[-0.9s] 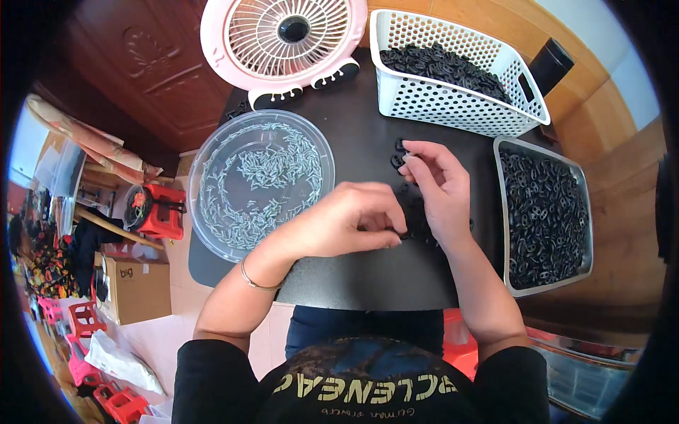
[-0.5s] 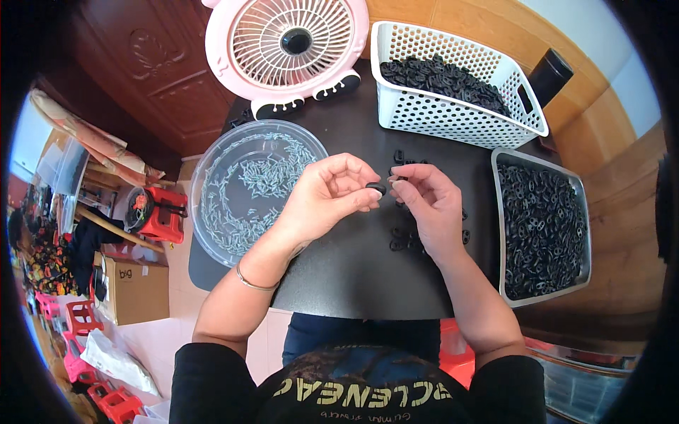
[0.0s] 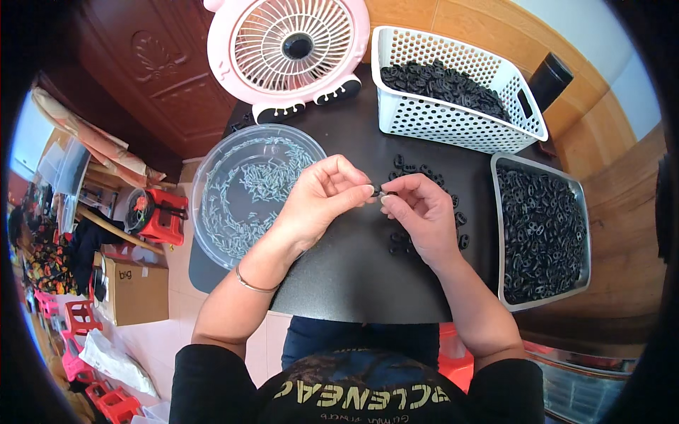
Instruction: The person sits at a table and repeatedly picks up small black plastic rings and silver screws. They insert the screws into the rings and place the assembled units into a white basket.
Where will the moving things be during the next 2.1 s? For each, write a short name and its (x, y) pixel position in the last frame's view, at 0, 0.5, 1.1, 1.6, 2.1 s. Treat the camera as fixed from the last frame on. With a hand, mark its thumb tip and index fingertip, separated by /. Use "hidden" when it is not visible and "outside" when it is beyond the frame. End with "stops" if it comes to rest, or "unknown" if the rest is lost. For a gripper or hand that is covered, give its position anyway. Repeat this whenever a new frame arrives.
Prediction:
left hand: (367, 191)/(362, 185) (364, 185)/(367, 172) (368, 190)/(370, 177) stops

